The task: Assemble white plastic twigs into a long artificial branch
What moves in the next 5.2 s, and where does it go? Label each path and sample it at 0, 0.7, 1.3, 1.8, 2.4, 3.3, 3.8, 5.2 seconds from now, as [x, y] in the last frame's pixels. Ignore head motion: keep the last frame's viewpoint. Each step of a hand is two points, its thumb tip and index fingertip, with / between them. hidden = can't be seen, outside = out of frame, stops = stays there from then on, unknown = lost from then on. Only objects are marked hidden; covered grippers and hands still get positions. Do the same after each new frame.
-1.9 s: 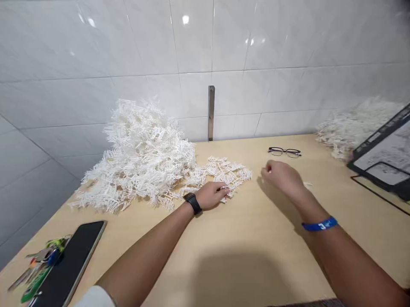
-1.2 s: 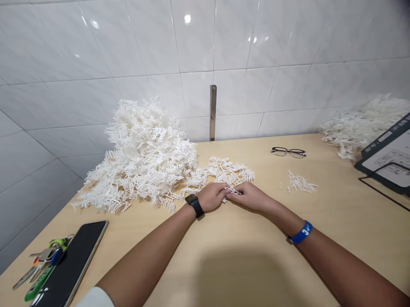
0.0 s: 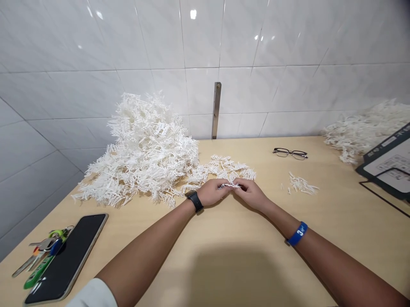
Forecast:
right hand: [233, 189]/[233, 192] [234, 190]/[239, 193] [235, 202]/[240, 204] [235, 186]/[242, 194] [231, 187]/[233, 197] [234, 189]/[239, 201] [276, 180]/[285, 187] [231, 193]/[238, 205]

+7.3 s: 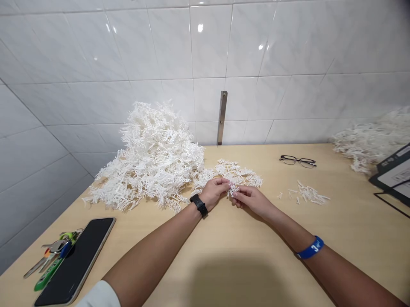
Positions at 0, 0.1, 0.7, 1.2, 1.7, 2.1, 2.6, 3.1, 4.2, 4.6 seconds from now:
long white plastic branch: [237, 177] [237, 178] [236, 184] [236, 184] [236, 185] [235, 184] [236, 185] stops
left hand: [234, 184]/[230, 185] [235, 184]/[231, 185] [233, 186]/[231, 190] [235, 187]/[234, 189] [235, 187]/[235, 191] [233, 185]/[234, 188] [235, 188]/[233, 191] [236, 190]/[237, 191] [238, 195]/[235, 199] [236, 192]/[238, 191]
right hand: [232, 192]/[235, 201] [232, 191]/[235, 199] [237, 188]/[242, 199] [237, 187]/[239, 194] [237, 189]/[238, 193] [238, 186]/[240, 192] [239, 189]/[240, 189] [237, 191]/[237, 192] [245, 186]/[244, 187] [243, 185]/[243, 186]

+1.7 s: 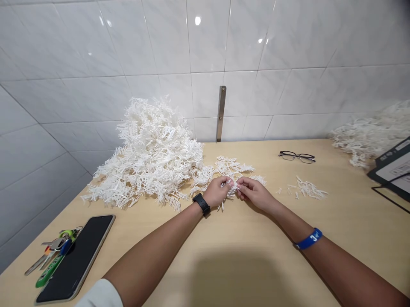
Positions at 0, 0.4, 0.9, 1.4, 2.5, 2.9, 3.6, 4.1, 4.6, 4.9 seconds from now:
left hand: [234, 183]/[234, 187] [233, 182]/[233, 185] [234, 184]/[233, 187] [235, 186]/[236, 187] [237, 191]/[235, 195] [236, 188]/[237, 187] [235, 186]/[237, 190] [232, 182]/[233, 190] [230, 182]/[236, 182] [233, 187]/[236, 184]
right hand: [236, 185]/[238, 189] [238, 182]/[239, 188] [238, 185]/[239, 185] [236, 187]/[236, 188] [245, 182]/[243, 183] [243, 181]/[242, 182] [240, 184]/[238, 186] [240, 182]/[241, 187] [286, 181]/[294, 183] [241, 192]/[241, 190]

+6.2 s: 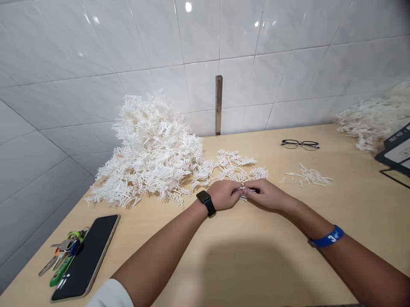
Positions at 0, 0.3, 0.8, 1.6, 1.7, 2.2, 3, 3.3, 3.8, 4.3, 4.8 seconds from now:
left hand: [243, 191]/[238, 198] [242, 191]/[236, 198] [244, 194]/[236, 198] [249, 200]/[245, 203] [251, 197]/[247, 202] [250, 188]/[243, 196] [254, 191]/[242, 199] [248, 194]/[238, 198] [249, 187]/[235, 192] [251, 189]/[240, 195] [253, 195]/[240, 198]
right hand: [242, 191]/[251, 198] [246, 192]/[254, 198] [243, 194]/[256, 203] [250, 199]/[262, 202] [251, 191]/[264, 195] [274, 163]/[285, 174] [245, 191]/[257, 195] [246, 198]/[257, 202] [267, 178]/[277, 183] [244, 187]/[250, 195] [246, 193]/[257, 199]

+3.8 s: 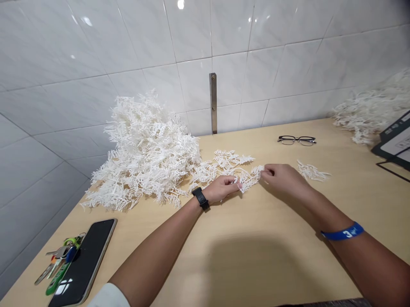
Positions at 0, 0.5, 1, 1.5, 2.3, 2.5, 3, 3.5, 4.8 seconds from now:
left hand: [246, 185]/[232, 191] [248, 188]/[238, 194] [250, 193]/[237, 197] [248, 185]/[243, 193] [244, 185]/[234, 192] [237, 185]/[228, 192] [240, 183]/[232, 191] [243, 187]/[235, 195] [238, 182]/[231, 191]
right hand: [264, 176]/[274, 180] [240, 186]/[247, 194] [243, 192]/[254, 198] [243, 184]/[248, 193] [245, 177]/[254, 185] [269, 156]/[279, 167] [262, 161]/[274, 173] [241, 189]/[249, 198] [241, 178]/[247, 189]

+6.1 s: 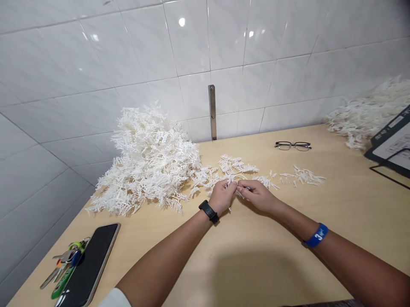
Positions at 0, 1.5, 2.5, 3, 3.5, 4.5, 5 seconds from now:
small white plastic twig: hidden hidden [233, 194] [207, 166] [207, 163] [231, 206] [231, 206]
left hand: [237, 183]/[230, 192] [244, 188]/[234, 197] [236, 178]/[239, 183] [210, 151]/[218, 149] [214, 157]/[218, 159] [243, 187]/[240, 182] [236, 180]/[226, 189]
right hand: [238, 188]/[246, 197] [241, 186]/[250, 198] [269, 168]/[282, 174] [244, 185]/[247, 185] [246, 182]/[251, 189] [245, 184]/[248, 193] [248, 178]/[244, 190]

